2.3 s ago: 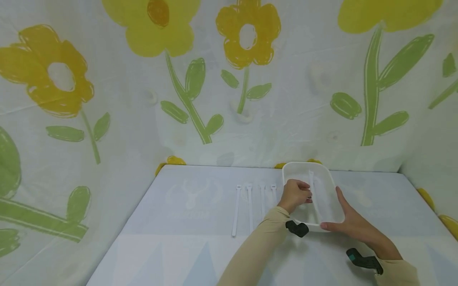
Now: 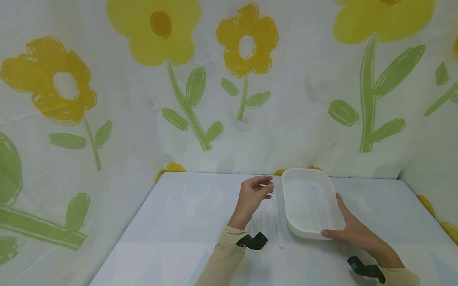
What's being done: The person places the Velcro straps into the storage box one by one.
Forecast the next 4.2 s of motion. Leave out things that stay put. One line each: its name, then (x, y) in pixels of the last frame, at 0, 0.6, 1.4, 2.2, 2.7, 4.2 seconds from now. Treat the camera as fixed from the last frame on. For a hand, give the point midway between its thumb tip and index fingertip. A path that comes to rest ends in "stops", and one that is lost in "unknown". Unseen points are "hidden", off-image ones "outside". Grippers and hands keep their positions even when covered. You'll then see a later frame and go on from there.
left hand: (273, 182) (243, 180) (234, 188) (233, 196) (234, 201) (235, 210)

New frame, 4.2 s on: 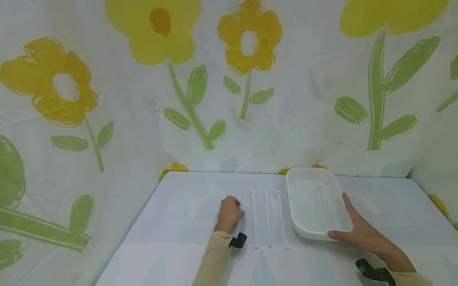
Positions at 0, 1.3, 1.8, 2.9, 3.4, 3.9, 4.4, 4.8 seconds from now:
white Velcro strap: (240, 216) (238, 216) (237, 214) (242, 209) (245, 204) (247, 202) (250, 203) (252, 203)
left hand: (239, 210) (237, 212) (234, 209) (238, 197) (241, 192) (243, 190) (246, 191) (249, 191)

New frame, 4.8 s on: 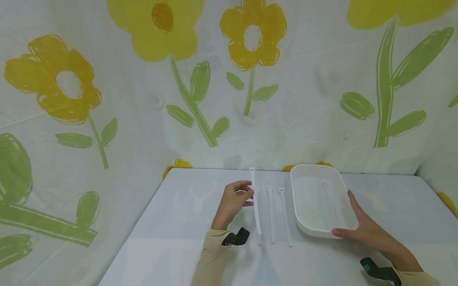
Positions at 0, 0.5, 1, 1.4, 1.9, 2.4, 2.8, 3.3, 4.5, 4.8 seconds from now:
white Velcro strap: (255, 200) (258, 201) (264, 200) (268, 199) (279, 192) (289, 189) (297, 188) (305, 188) (322, 191) (327, 195)
left hand: (252, 188) (255, 188) (260, 188) (264, 186) (275, 179) (285, 176) (294, 176) (302, 176) (319, 180) (324, 184)

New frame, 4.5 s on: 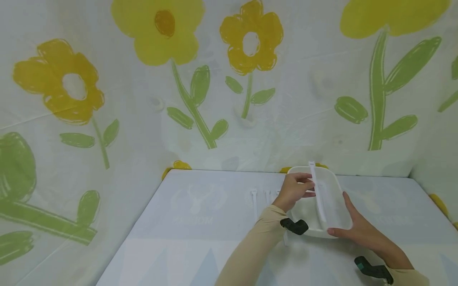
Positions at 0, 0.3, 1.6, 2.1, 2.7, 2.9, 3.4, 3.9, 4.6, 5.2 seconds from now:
white Velcro strap: (317, 192) (322, 197) (323, 200) (322, 201) (322, 207) stops
left hand: (314, 181) (319, 186) (319, 191) (319, 191) (319, 191) (318, 190) (310, 181) (272, 176) (248, 183) (247, 191)

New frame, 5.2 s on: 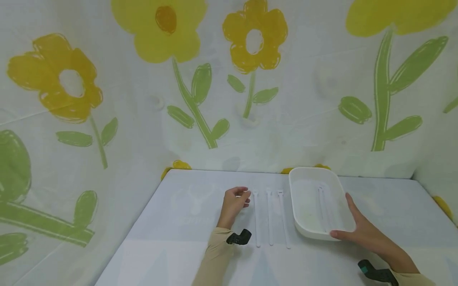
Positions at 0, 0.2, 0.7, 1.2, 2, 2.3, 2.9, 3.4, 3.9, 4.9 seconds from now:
white Velcro strap: (257, 218) (257, 218) (257, 218) (257, 218) (257, 218) (256, 217) (250, 215) (249, 214) (249, 210) (253, 202)
left hand: (248, 192) (248, 194) (250, 198) (252, 201) (256, 209) (255, 209) (248, 211) (248, 211) (248, 205) (251, 196)

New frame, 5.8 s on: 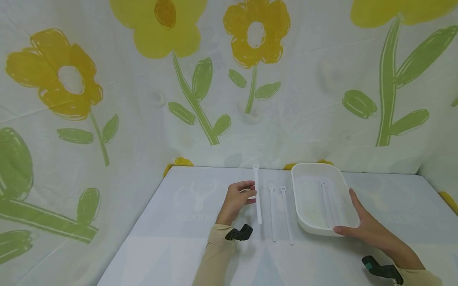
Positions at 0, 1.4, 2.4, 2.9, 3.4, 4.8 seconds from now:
white Velcro strap: (258, 194) (275, 187) (306, 181) (318, 185) (323, 192) (326, 196)
left hand: (255, 188) (272, 181) (304, 174) (316, 179) (321, 187) (323, 189)

